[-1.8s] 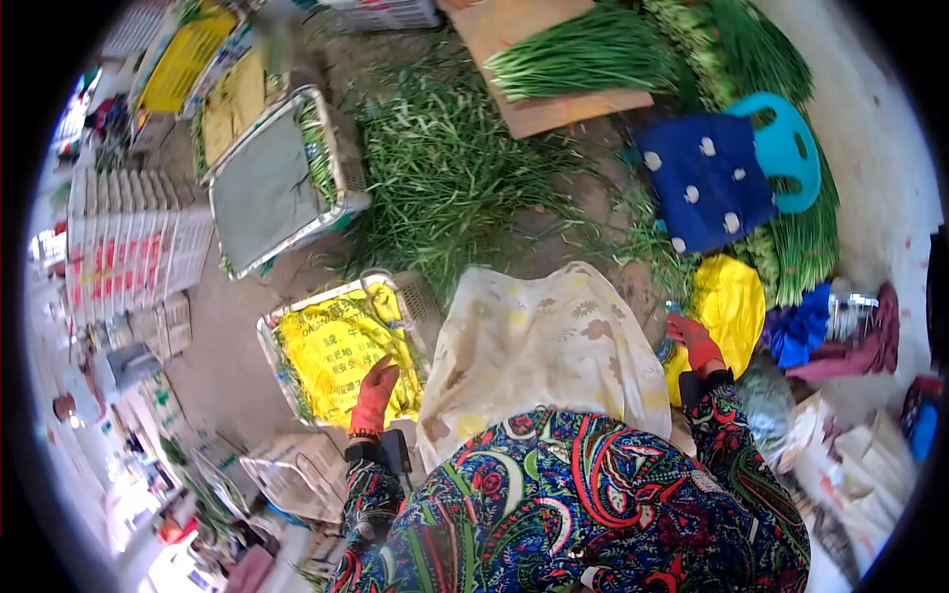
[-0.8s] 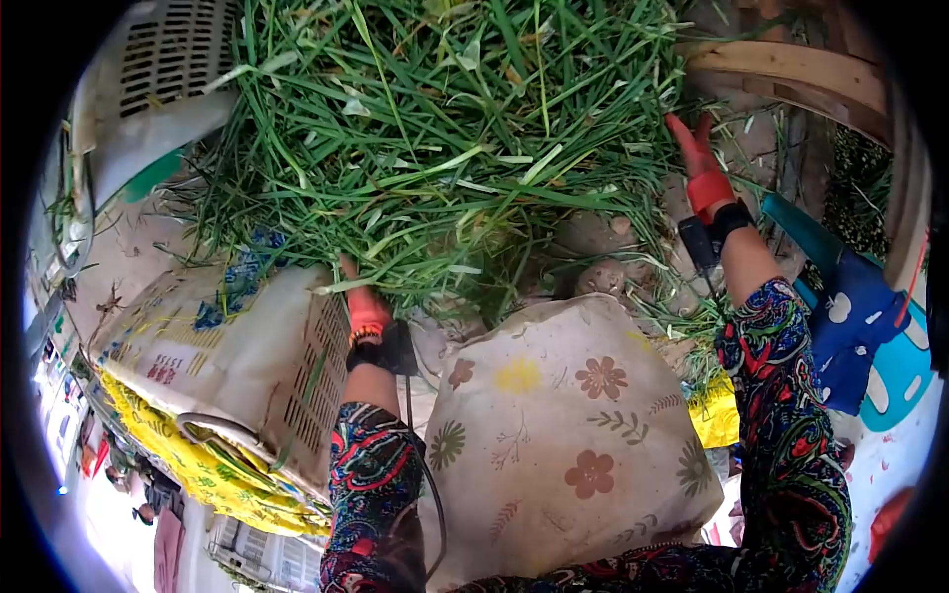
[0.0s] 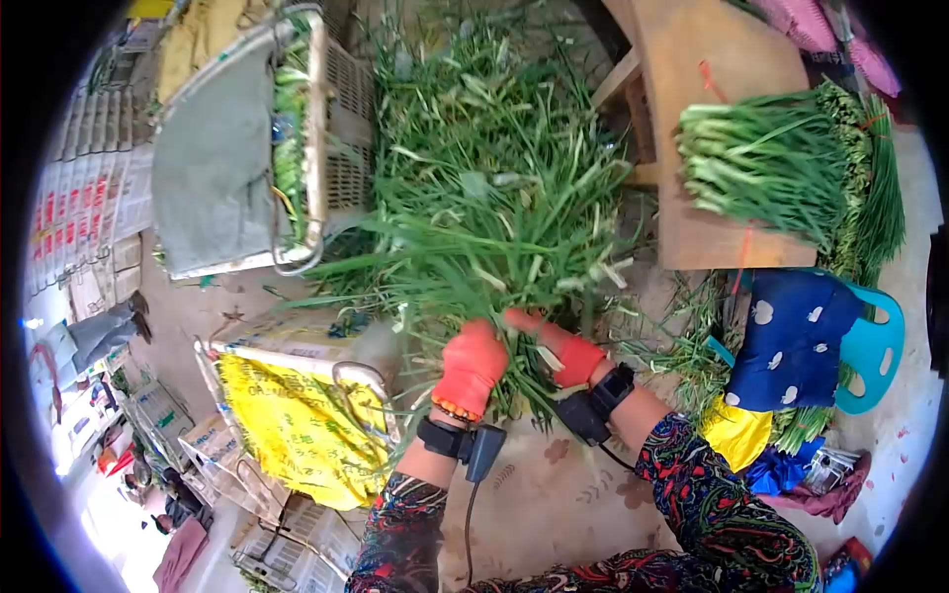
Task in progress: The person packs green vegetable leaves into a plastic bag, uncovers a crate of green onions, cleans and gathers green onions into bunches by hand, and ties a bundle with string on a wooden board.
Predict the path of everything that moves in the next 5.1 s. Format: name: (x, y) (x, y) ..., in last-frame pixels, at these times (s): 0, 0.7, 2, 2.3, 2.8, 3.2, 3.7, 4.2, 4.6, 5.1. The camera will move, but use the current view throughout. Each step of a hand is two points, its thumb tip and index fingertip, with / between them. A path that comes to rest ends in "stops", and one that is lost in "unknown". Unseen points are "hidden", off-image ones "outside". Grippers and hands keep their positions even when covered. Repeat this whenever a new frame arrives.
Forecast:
loose green vegetable leaves: (497, 259) (461, 119) (499, 85) (527, 86) (509, 84) (514, 89) (530, 103) (534, 109) (529, 117) (525, 115)
clear plastic bag: hidden hidden hidden hidden (378, 60) (378, 60) (413, 81) (395, 104) (394, 85) (399, 81)
left hand: (500, 335)/(487, 331) (477, 219)/(466, 174) (529, 170)/(524, 161) (420, 130)/(392, 116) (520, 143)/(508, 143) (522, 132)/(519, 131) (407, 128)/(401, 122) (372, 159)/(378, 158) (385, 95)/(373, 87) (383, 67)/(391, 67)
right hand: (518, 349)/(502, 312) (559, 178)/(543, 182) (508, 116)/(524, 114) (544, 123)/(553, 116) (549, 103)/(549, 112) (560, 134)/(563, 134) (561, 123)/(558, 128) (574, 130)/(573, 131) (569, 135)/(571, 138) (574, 137)/(564, 129)

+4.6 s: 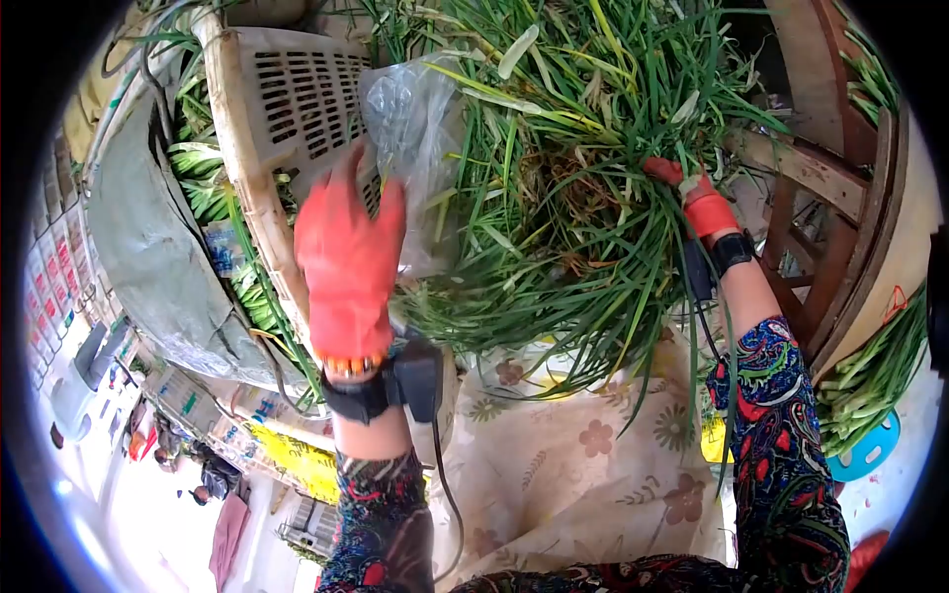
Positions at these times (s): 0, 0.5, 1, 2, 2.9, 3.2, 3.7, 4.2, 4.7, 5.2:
loose green vegetable leaves: (608, 126) (604, 134) (594, 129) (613, 180) (558, 258) (501, 185) (479, 175) (488, 205) (534, 250) (367, 220)
clear plastic bag: (412, 148) (420, 135) (408, 123) (449, 200) (422, 192) (431, 218) (464, 202) (495, 201) (420, 140) (514, 191)
left hand: (400, 180)/(370, 154) (384, 103)/(400, 100) (415, 203)/(394, 173) (490, 473)/(498, 453) (451, 424)/(457, 399) (499, 430)/(510, 402) (403, 475)/(375, 440) (452, 340)/(393, 297) (435, 357)/(431, 320) (371, 355)/(357, 324)
right hand: (664, 173)/(662, 168) (673, 185)/(661, 168) (693, 194)/(681, 168) (497, 256)/(502, 242) (614, 204)/(620, 194) (516, 321)/(502, 264) (612, 237)/(617, 166) (564, 303)/(570, 280) (545, 307)/(535, 301) (409, 208)/(423, 193)

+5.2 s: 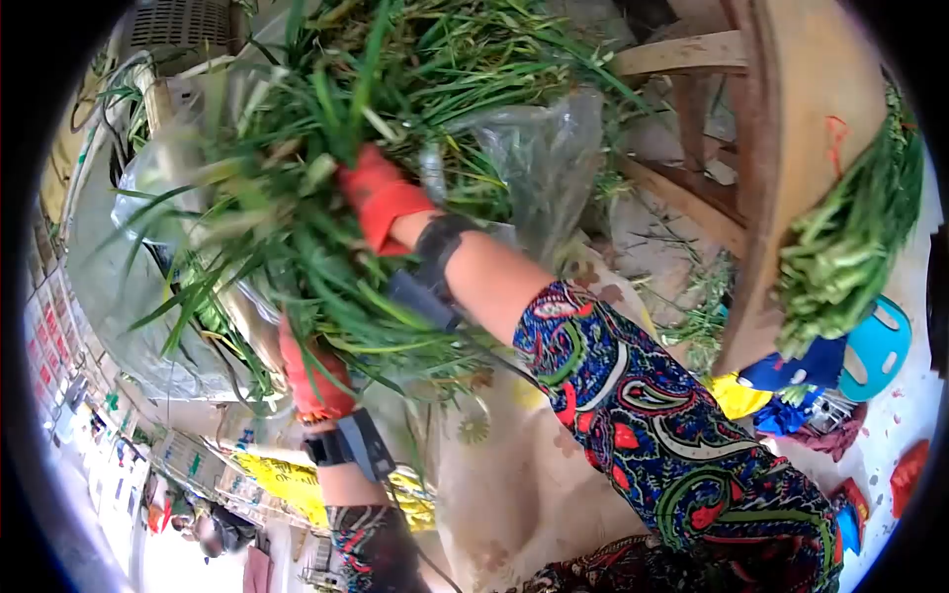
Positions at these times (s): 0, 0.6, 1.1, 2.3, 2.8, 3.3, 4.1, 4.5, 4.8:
loose green vegetable leaves: (311, 215) (408, 172) (434, 155) (523, 184) (523, 184) (547, 247) (566, 399) (537, 223) (505, 195)
clear plastic bag: (445, 170) (276, 159) (394, 189) (410, 285) (410, 285) (410, 285) (410, 285) (398, 111) (410, 182)
left hand: (313, 319)/(300, 294) (346, 291)/(311, 277) (417, 272)/(403, 228) (484, 434)/(475, 419) (385, 308)/(375, 317) (445, 268)/(433, 262) (416, 471)/(290, 414) (304, 324)/(341, 289) (348, 517)/(356, 481)
right hand: (334, 184)/(348, 174) (514, 156)/(544, 114) (610, 233)/(600, 172) outside (526, 290)/(530, 284) (525, 300)/(524, 287) (594, 476)/(581, 443) (675, 207)/(630, 200) (401, 301)/(396, 275)

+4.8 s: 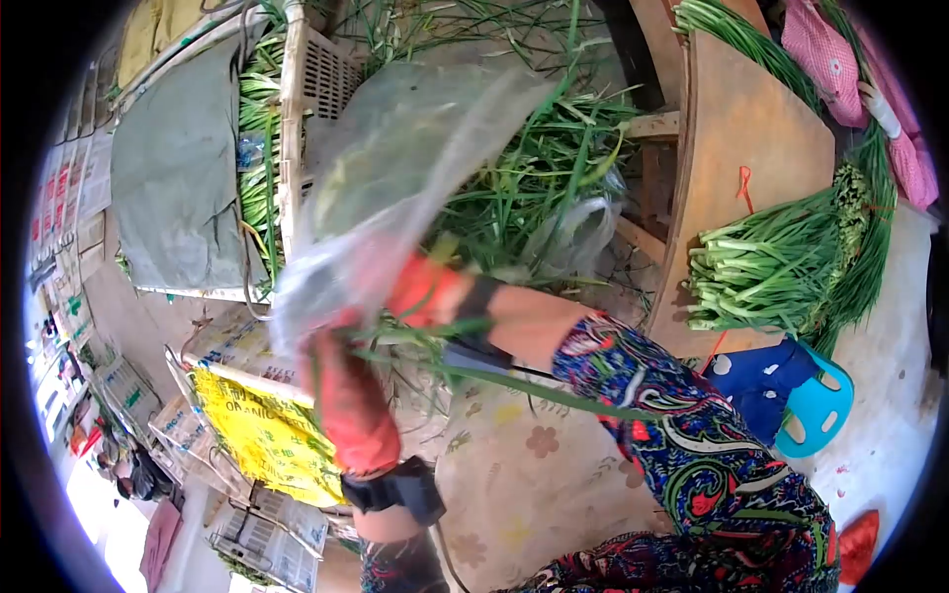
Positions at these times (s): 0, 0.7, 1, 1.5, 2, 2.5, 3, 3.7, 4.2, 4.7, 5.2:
loose green vegetable leaves: (482, 200) (454, 245) stops
clear plastic bag: (423, 170) (414, 167) (439, 188) (481, 198) (451, 216) stops
white crate of green onions with yellow sack cover: (264, 415) (264, 415) (264, 415) (264, 415) (264, 415) (264, 415) (288, 431) (292, 443) (305, 441) (317, 475) (338, 481)
left hand: (323, 332)/(337, 314) (252, 279)/(269, 263) (142, 135)/(174, 112) (281, 203)/(283, 180) (411, 543)/(402, 524) (410, 557)/(400, 542) (493, 583)/(493, 576) (511, 563)/(510, 554) (533, 575)/(536, 564) (615, 556)/(618, 544) (671, 520)/(673, 510)
right hand: (393, 245)/(392, 232) (502, 339)/(511, 329) (599, 564)/(578, 532) (491, 445)/(471, 418) (541, 405)/(482, 234) (371, 511)/(352, 504) (351, 462)/(343, 455) (334, 463)/(317, 455) (361, 479)/(356, 458) (393, 495)/(393, 487) (398, 498)/(399, 489)

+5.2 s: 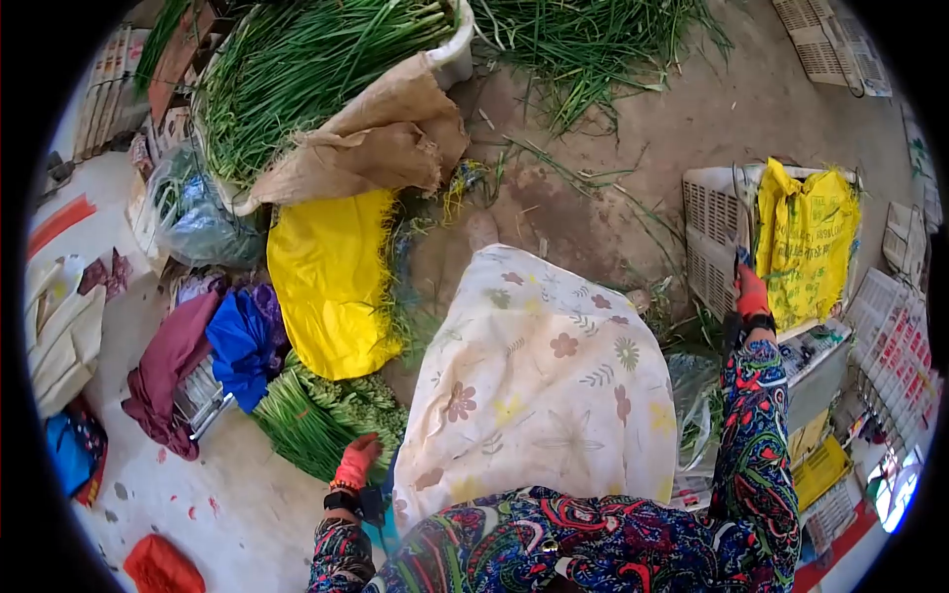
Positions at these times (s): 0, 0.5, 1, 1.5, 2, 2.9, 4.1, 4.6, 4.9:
white crate of green onions with yellow sack cover: (786, 245) (695, 232) (674, 259) (635, 268) (528, 289) (549, 293) (547, 286) (550, 260) (550, 260)
left hand: (376, 443)/(376, 436) (311, 324)/(317, 311) (554, 256)/(549, 248) (536, 244)/(529, 263) (382, 292)/(376, 312) (392, 363)/(386, 351) (386, 379)/(372, 361) (398, 360)/(402, 366) (412, 360)/(412, 368)
right hand: (742, 265)/(737, 277) (570, 256)/(565, 267) (545, 345)/(540, 356) (531, 358)/(520, 371) (410, 384)/(417, 390) (569, 452)/(570, 447) (579, 477)/(577, 467) (524, 485)/(521, 478) (555, 468)/(553, 463)

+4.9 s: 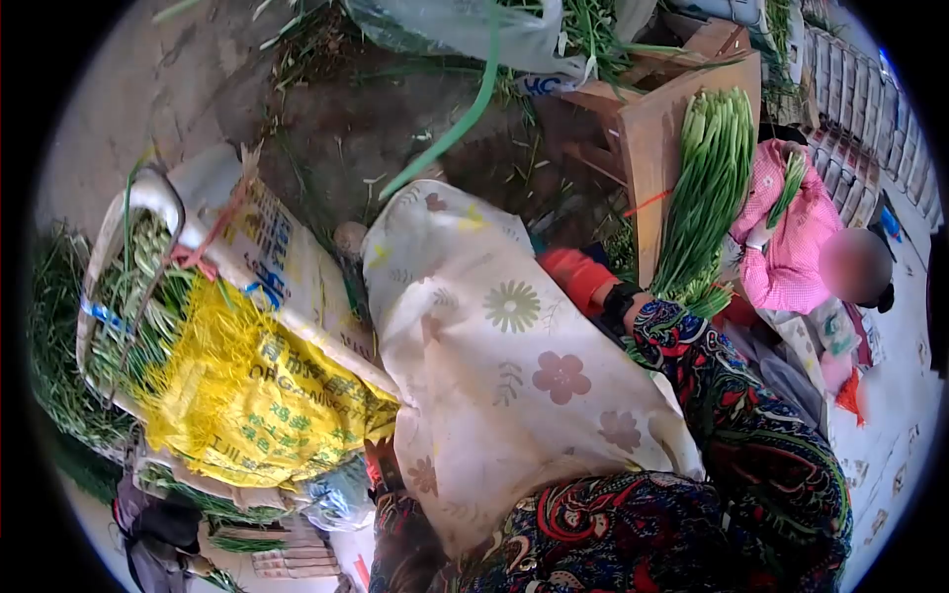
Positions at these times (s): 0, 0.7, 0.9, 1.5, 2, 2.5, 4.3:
white crate of green onions with yellow sack cover: (237, 341) (237, 341) (237, 341) (243, 354) (263, 376) (255, 401) (315, 482)
left hand: (365, 438)/(378, 430) (384, 412)/(397, 410) (380, 395)/(394, 392) (364, 423)/(370, 412) (366, 423)/(361, 417) (354, 442)/(351, 440) (403, 372)/(399, 369)
right hand: (544, 279)/(538, 270) (527, 256)/(529, 256) (535, 252)/(538, 252) (463, 74)/(457, 88) (374, 362)/(320, 344) (180, 302)/(161, 284) (360, 465)/(331, 441)

